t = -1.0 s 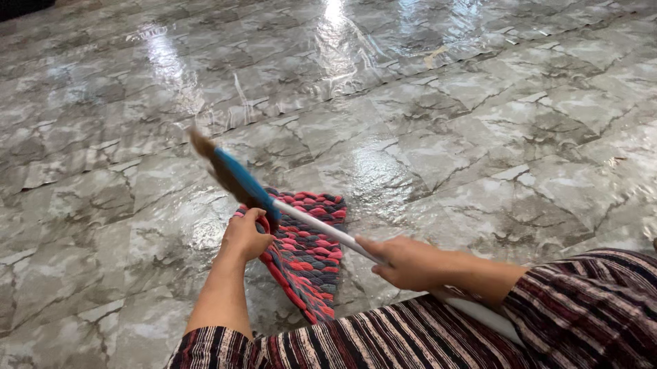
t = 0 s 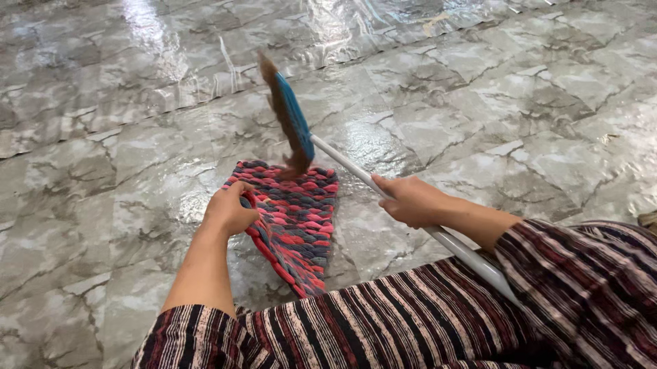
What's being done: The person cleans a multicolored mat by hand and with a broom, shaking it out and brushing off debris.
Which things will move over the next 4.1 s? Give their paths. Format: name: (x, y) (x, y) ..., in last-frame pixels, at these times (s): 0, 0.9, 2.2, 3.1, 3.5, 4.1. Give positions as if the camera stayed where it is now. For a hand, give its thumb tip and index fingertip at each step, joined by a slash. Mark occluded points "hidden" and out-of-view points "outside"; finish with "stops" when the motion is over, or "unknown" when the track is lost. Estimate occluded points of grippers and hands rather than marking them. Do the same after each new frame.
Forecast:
blue broom with white handle: (359, 172) (326, 187) (351, 179) (373, 171) (340, 185) (335, 194)
right hand: (381, 204)/(372, 172) (372, 229)/(355, 193) (383, 214)/(368, 181) (399, 202)/(385, 174) (375, 220)/(361, 187) (374, 233)/(357, 200)

